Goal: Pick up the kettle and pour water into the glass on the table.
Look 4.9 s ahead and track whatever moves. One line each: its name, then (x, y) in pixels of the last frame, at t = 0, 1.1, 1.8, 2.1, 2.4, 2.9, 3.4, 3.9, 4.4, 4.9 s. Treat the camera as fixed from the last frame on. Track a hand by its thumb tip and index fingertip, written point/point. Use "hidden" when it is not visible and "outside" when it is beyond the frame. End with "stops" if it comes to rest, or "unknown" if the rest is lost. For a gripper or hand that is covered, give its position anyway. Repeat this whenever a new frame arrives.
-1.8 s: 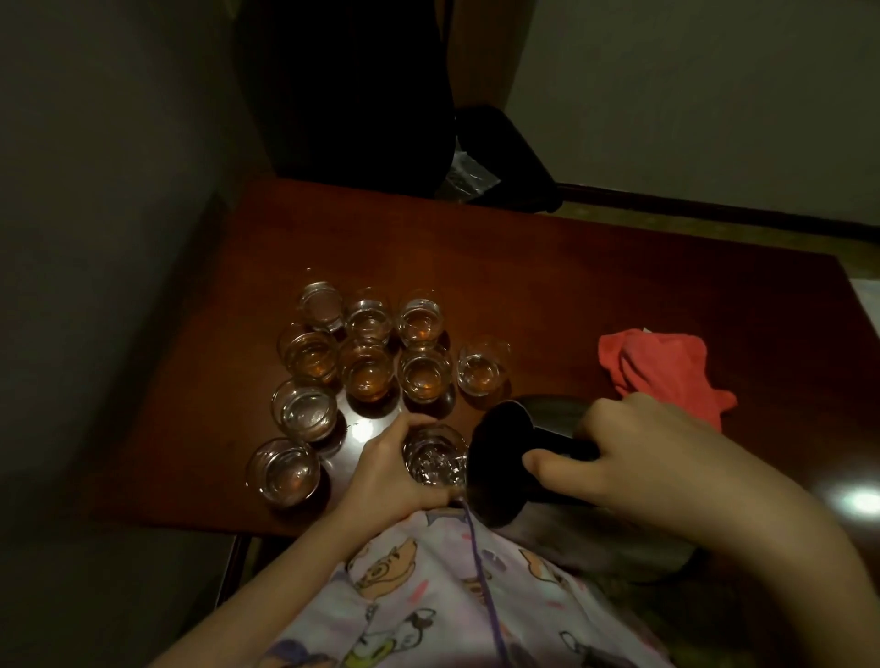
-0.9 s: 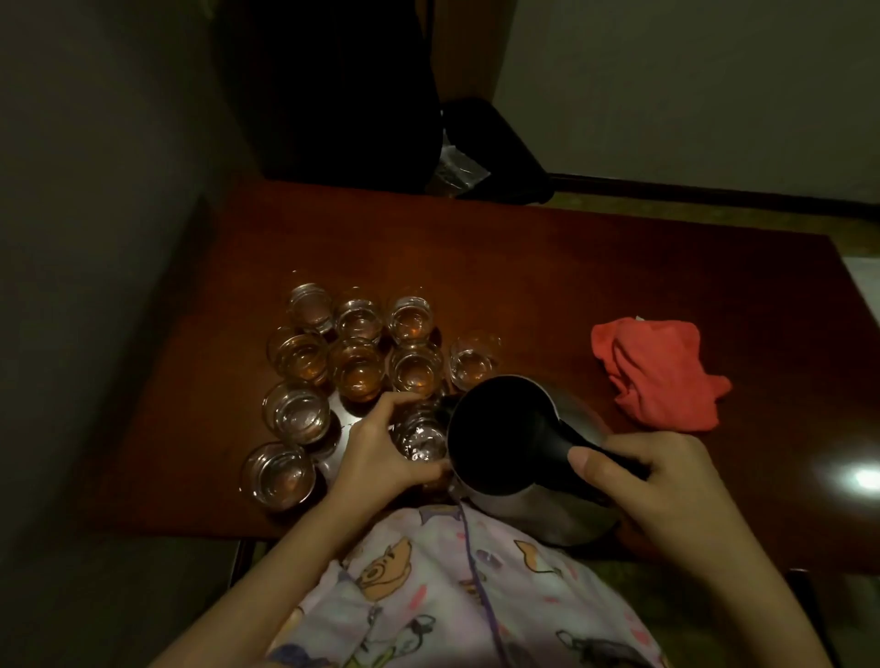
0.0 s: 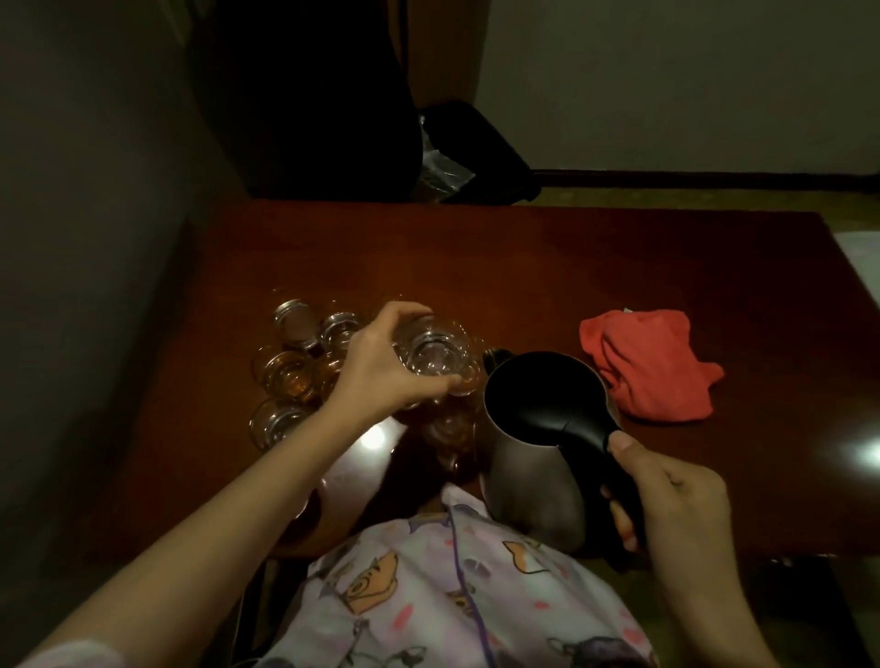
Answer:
steel kettle with black lid and handle: (547, 438) (571, 422) (568, 419) (575, 429) (576, 436) (577, 447) (583, 448) (557, 453) (537, 459) (530, 470)
clear drinking glass: (436, 350) (451, 309) (455, 308) (452, 316) stops
clear drinking glass: (470, 369) (470, 369) (470, 369) (470, 369) (470, 373) (467, 376) (460, 402) (441, 421) (429, 443) (423, 451)
left hand: (461, 385)/(432, 314) (480, 316)/(449, 274) (487, 321)/(462, 289) (482, 367)/(466, 320) (476, 390)/(476, 319) (474, 402)/(473, 330) (468, 439)/(461, 367) (463, 458)/(437, 385) (455, 478)/(429, 406) (449, 489)/(421, 418)
right hand: (607, 433)/(613, 507) (626, 423)/(629, 498) (613, 414)/(620, 491) (610, 417)/(620, 490) (611, 421)/(623, 496) (620, 429)/(631, 505) (625, 431)/(659, 510) (569, 438)/(635, 481) (530, 440)/(602, 472) (513, 452)/(589, 475)

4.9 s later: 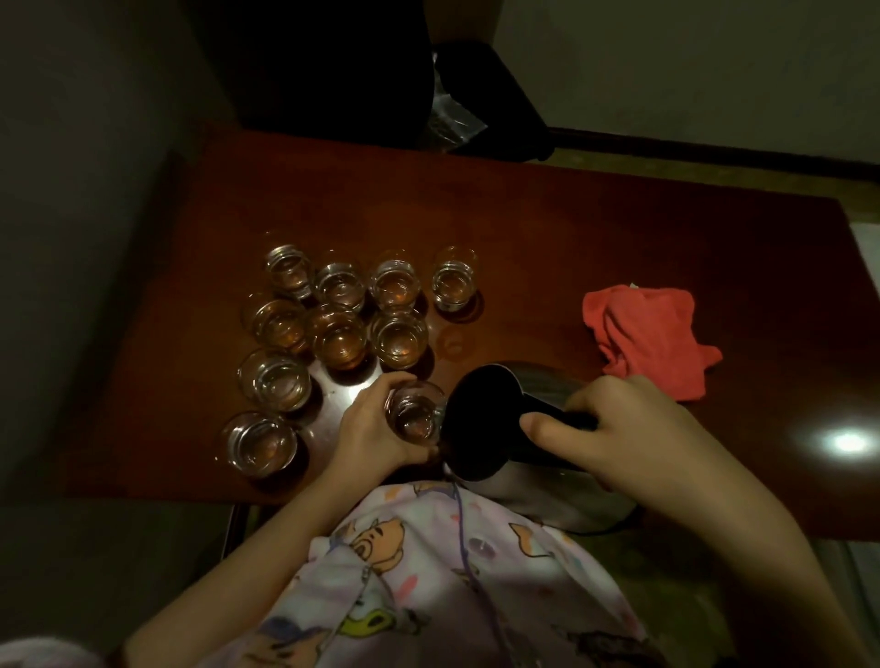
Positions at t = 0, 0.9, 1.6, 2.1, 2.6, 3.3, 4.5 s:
steel kettle with black lid and handle: (529, 443) (532, 444) (540, 449) (536, 457) (540, 461) (541, 463) (547, 458)
clear drinking glass: (415, 412) (418, 410) (422, 413) (421, 420) (423, 421) (425, 428) (435, 433)
left hand: (440, 452)/(416, 380) (444, 447)/(423, 376) (447, 451)/(428, 379) (451, 459)/(427, 384) (451, 463)/(427, 387) (455, 465)/(431, 391) (464, 469)/(438, 397)
right hand: (515, 424)/(588, 453) (501, 423)/(577, 447) (492, 420)/(575, 434) (488, 428)/(575, 438) (489, 424)/(575, 440) (489, 430)/(578, 441) (484, 430)/(572, 446)

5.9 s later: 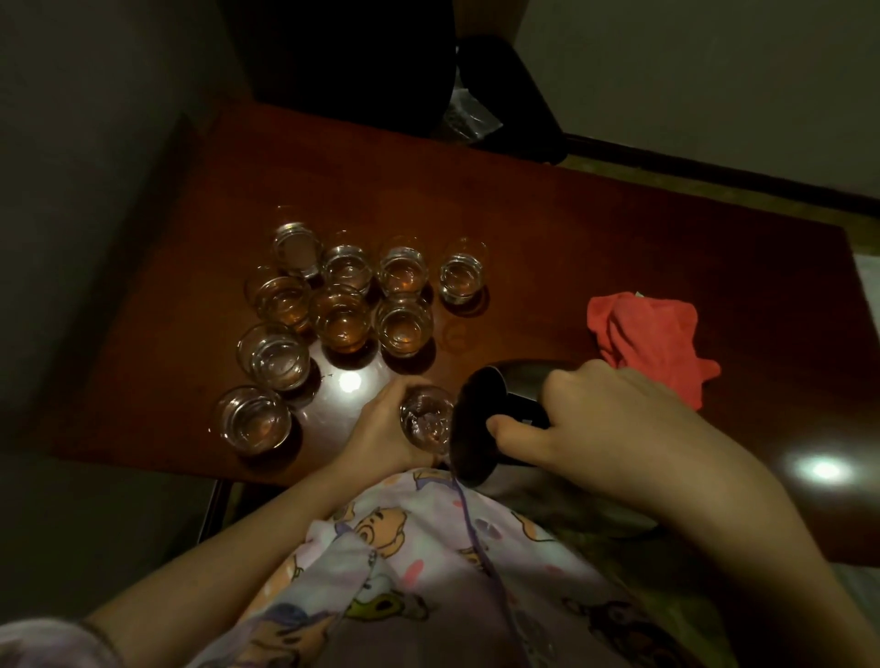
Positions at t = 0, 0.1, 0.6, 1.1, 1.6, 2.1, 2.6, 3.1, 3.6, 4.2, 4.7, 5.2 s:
steel kettle with black lid and handle: (539, 443) (541, 442) (540, 445) (544, 445) (541, 443) (533, 440) (533, 434) (531, 439) (530, 436) (530, 433) (532, 432) (542, 419)
clear drinking glass: (429, 417) (430, 416) (426, 417) (427, 416) (429, 418) (426, 418) (424, 417) (424, 418) (425, 418) (424, 417) (423, 412) (437, 389)
left hand: (454, 453)/(438, 384) (453, 453)/(438, 383) (451, 456)/(434, 384) (452, 457)/(434, 386) (454, 455)/(438, 386) (451, 452)/(433, 385) (448, 450)/(432, 385) (451, 456)/(434, 387) (449, 454)/(434, 385) (448, 453)/(433, 384) (446, 451)/(428, 379) (453, 435)/(444, 360)
right hand: (479, 416)/(567, 434) (479, 415)/(566, 432) (477, 412)/(563, 432) (482, 406)/(569, 433) (479, 407)/(562, 427) (465, 413)/(551, 426) (460, 417)/(543, 422) (458, 422)/(544, 423) (458, 417)/(544, 422) (458, 418)/(543, 422) (489, 411)/(574, 431) (594, 415)/(631, 468)

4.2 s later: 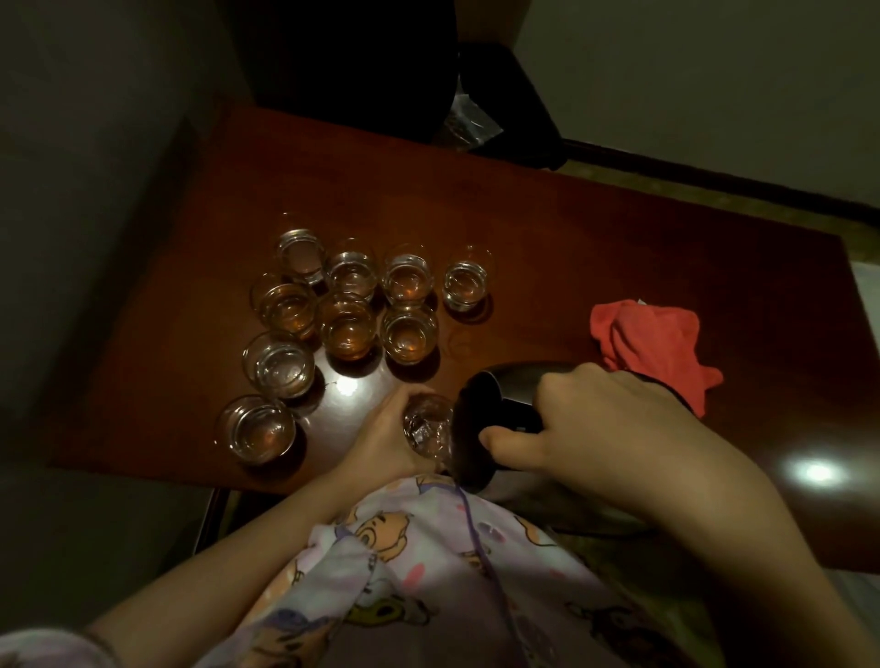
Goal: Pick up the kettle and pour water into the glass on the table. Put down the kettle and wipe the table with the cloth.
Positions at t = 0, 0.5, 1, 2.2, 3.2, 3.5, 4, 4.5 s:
steel kettle with black lid and handle: (545, 446) (545, 445) (551, 429) (597, 302) (586, 303) (582, 309) stops
clear drinking glass: (430, 424) (429, 419) (444, 397) (471, 324) (462, 330) stops
left hand: (456, 462)/(440, 393) (453, 459)/(435, 387) (461, 443)/(451, 368) (490, 352)/(467, 289) (564, 311)/(543, 285) (556, 321)/(535, 297) (542, 353)/(538, 342) (596, 431)/(594, 433)
right hand: (473, 431)/(560, 436) (503, 424)/(588, 445) (607, 428)/(641, 479) (662, 326)/(644, 352) (625, 331)/(595, 351) (622, 338)/(584, 358) (608, 345)/(593, 348) (623, 385)/(634, 376)

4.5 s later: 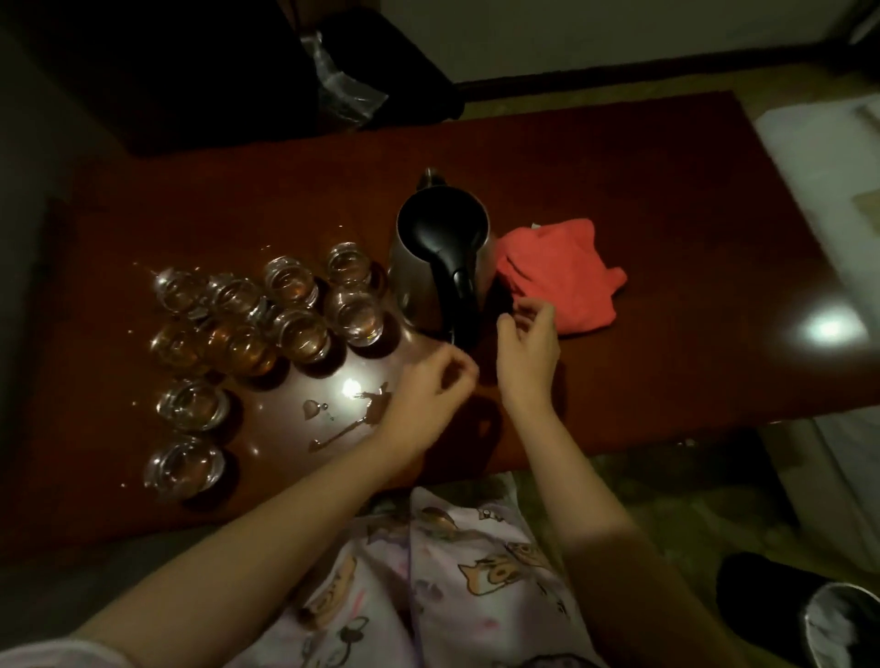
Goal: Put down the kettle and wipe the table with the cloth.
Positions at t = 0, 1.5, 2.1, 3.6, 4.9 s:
coral red cloth: (561, 274) (507, 399) (451, 412) (390, 430) (368, 427)
left hand: (474, 372)/(476, 374) (357, 447)/(363, 444) (266, 482)/(275, 441) (277, 455)/(277, 433) (298, 445)/(305, 434)
right hand: (501, 319)/(512, 307) (485, 474)/(486, 387) (390, 457)/(415, 396) (363, 488)/(370, 445) (335, 495)/(332, 447)

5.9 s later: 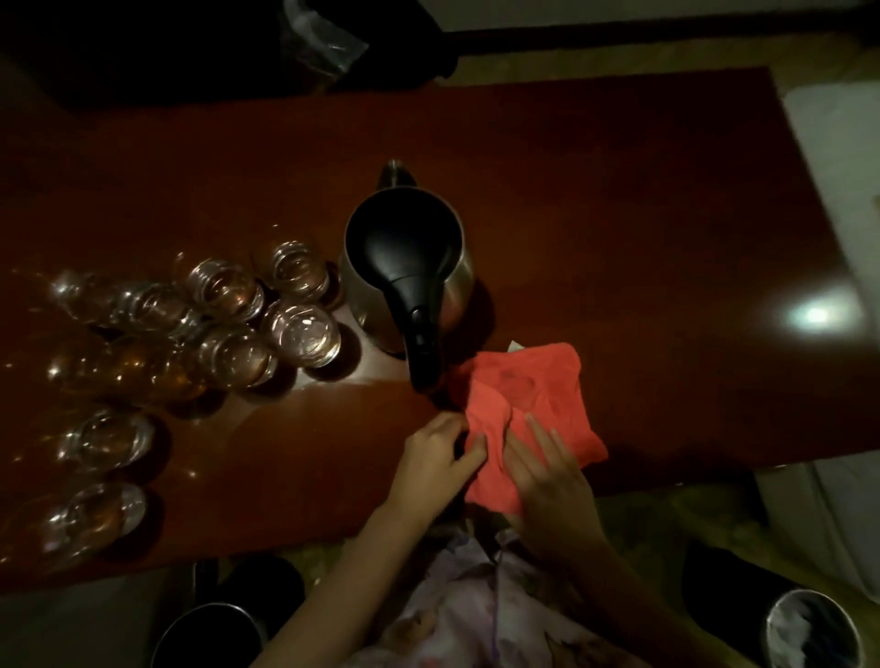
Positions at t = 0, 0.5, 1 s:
coral red cloth: (529, 417) (555, 343) (556, 293)
left hand: (485, 436)/(475, 432) (486, 342)/(488, 355) (514, 305)/(508, 279)
right hand: (502, 507)/(497, 444) (516, 408)/(509, 358) (522, 364)/(502, 306)

